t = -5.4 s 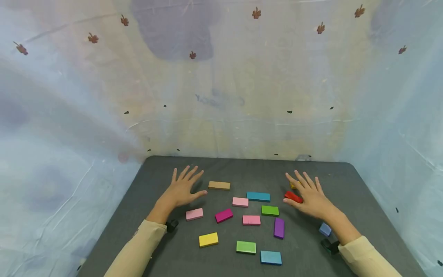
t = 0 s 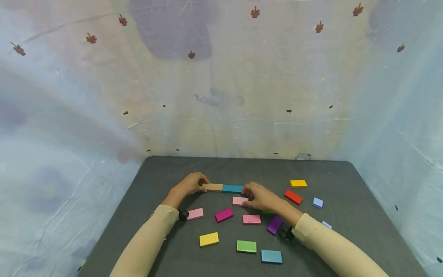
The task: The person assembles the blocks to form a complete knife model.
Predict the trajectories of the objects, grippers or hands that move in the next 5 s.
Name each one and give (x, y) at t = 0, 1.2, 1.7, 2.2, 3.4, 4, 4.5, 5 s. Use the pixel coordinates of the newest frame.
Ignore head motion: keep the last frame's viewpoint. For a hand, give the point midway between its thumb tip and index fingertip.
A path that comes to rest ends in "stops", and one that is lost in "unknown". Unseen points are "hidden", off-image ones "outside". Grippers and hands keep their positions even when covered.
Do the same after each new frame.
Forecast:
light pink block: (240, 202) (249, 195) (254, 191) stops
right hand: (240, 201) (250, 199) (254, 194) (254, 192) (253, 193) (263, 190) (278, 191) (290, 194)

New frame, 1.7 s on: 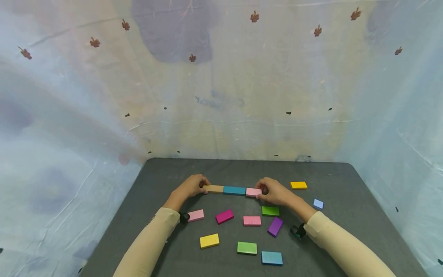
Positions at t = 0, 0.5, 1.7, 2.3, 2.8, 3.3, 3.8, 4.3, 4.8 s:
right hand: (254, 195) (255, 194) (253, 194) (263, 192) (279, 192) (290, 195) (293, 201) (293, 203) (291, 200)

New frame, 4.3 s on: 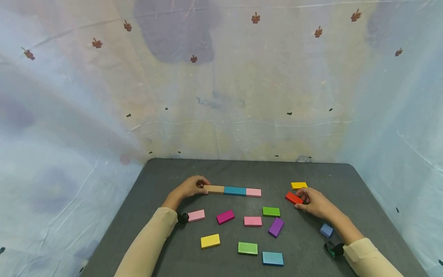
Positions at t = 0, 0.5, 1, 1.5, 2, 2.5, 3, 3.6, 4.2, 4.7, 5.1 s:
red block: (294, 199) (292, 197) (283, 194) (276, 194) (271, 193) stops
right hand: (294, 203) (291, 200) (282, 196) (275, 196) (270, 195) (268, 195) (268, 195) (280, 188) (292, 185) (297, 188) (298, 190)

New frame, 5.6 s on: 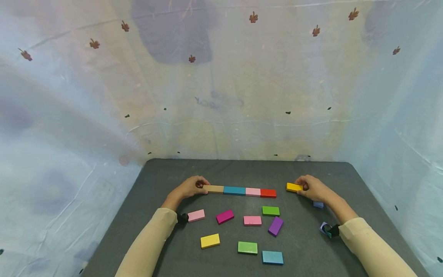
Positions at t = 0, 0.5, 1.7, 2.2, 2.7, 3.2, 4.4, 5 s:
golden yellow block: (295, 188) (289, 192) (284, 194) stops
right hand: (295, 191) (289, 195) (283, 196) (283, 197) (282, 193) (276, 202) (270, 213) (270, 211)

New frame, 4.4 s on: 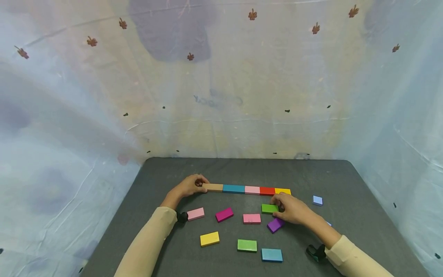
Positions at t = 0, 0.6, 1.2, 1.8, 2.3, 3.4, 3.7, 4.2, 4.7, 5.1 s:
lime green block: (270, 209) (269, 206) (261, 201) (256, 199) stops
right hand: (269, 212) (269, 209) (262, 203) (256, 201) (254, 200) (253, 200) (254, 199) (262, 203) (269, 213) (272, 221)

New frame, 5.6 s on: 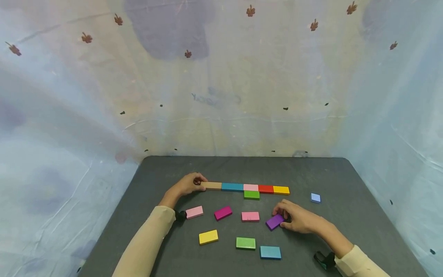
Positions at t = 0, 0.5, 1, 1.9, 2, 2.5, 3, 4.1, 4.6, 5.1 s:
purple block: (275, 222) (275, 213) (275, 202) (268, 197) (268, 196) (267, 196) (268, 196) hidden (267, 196) (267, 196)
right hand: (274, 222) (275, 215) (275, 204) (269, 198) (268, 198) (268, 198) (268, 198) (252, 212) (249, 218) (249, 220)

